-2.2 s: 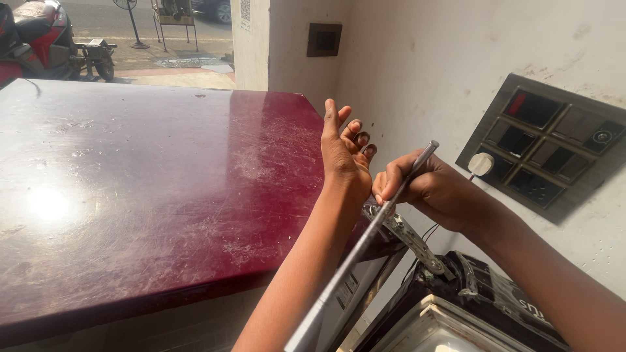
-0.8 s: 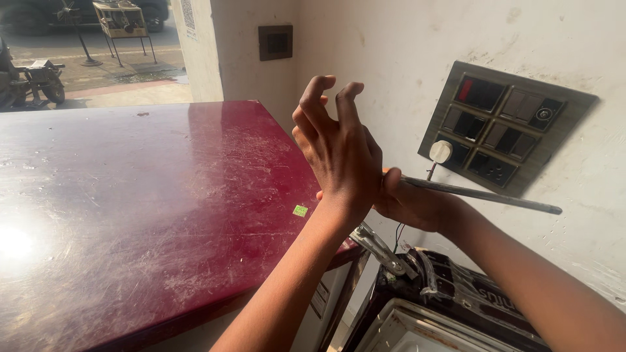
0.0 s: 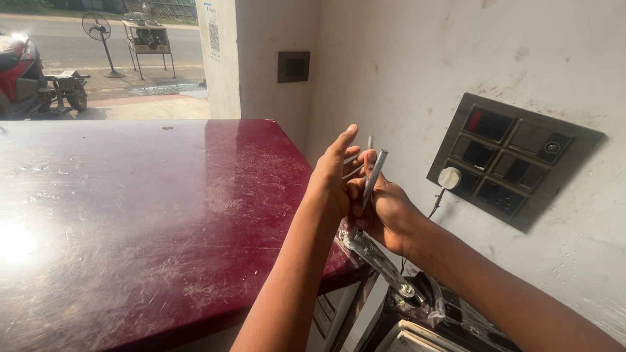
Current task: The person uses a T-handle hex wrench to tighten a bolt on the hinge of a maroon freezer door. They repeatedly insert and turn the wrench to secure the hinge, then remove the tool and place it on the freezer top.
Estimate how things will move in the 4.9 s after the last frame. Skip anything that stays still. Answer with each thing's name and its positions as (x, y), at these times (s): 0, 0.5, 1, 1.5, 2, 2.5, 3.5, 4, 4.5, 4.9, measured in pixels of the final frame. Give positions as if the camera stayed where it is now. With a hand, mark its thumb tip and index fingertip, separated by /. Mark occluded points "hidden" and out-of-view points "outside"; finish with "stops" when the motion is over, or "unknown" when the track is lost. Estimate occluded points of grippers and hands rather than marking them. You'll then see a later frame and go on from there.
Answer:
metal T-handle wrench: (370, 181) (316, 177) (310, 169) (302, 187) (297, 178) (311, 173) (328, 166) (321, 163) stops
left hand: (346, 124)/(354, 145) (254, 158)/(290, 154) (237, 158)/(288, 148) (252, 131)/(303, 124) (252, 181)/(271, 161) (318, 148)/(327, 153) (350, 240)/(349, 235) (359, 239)/(351, 229) (359, 237)/(343, 236) (357, 239)/(349, 228)
right hand: (376, 152)/(360, 196) (382, 164)/(348, 183) (381, 166)/(350, 177) (379, 170)/(363, 180) (365, 181)/(356, 182) (371, 177)/(361, 179) (391, 172)/(381, 175) (387, 171)/(378, 176) stops

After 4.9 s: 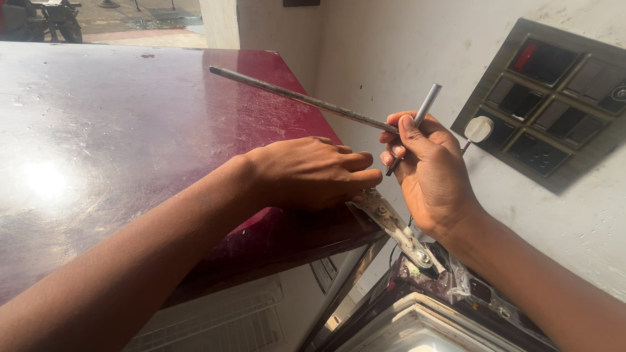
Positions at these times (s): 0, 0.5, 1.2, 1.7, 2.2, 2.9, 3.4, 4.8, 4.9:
metal T-handle wrench: (328, 107) (324, 111) (326, 108) (321, 111) (325, 110) (321, 113) (321, 113) (340, 127) (341, 120)
left hand: (367, 194)/(358, 181) (360, 190)/(345, 187) (357, 198)/(362, 181) (358, 187)/(343, 187) (362, 191)/(356, 181) (366, 195)/(362, 184) (355, 192)/(343, 191) (378, 184)/(370, 176) (374, 183)/(368, 178)

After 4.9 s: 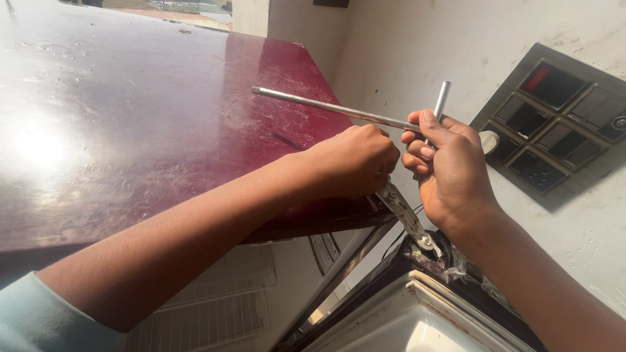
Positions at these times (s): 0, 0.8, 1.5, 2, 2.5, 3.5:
metal T-handle wrench: (360, 114) (394, 92) (283, 154) (211, 141) hidden hidden
left hand: (382, 179)/(377, 173) (367, 187)/(359, 183) (244, 160)/(228, 139) (177, 160)/(159, 135) unknown
right hand: (431, 112)/(415, 121) (454, 104)/(438, 108) (323, 142)/(324, 148) (264, 172)/(286, 125) outside unknown

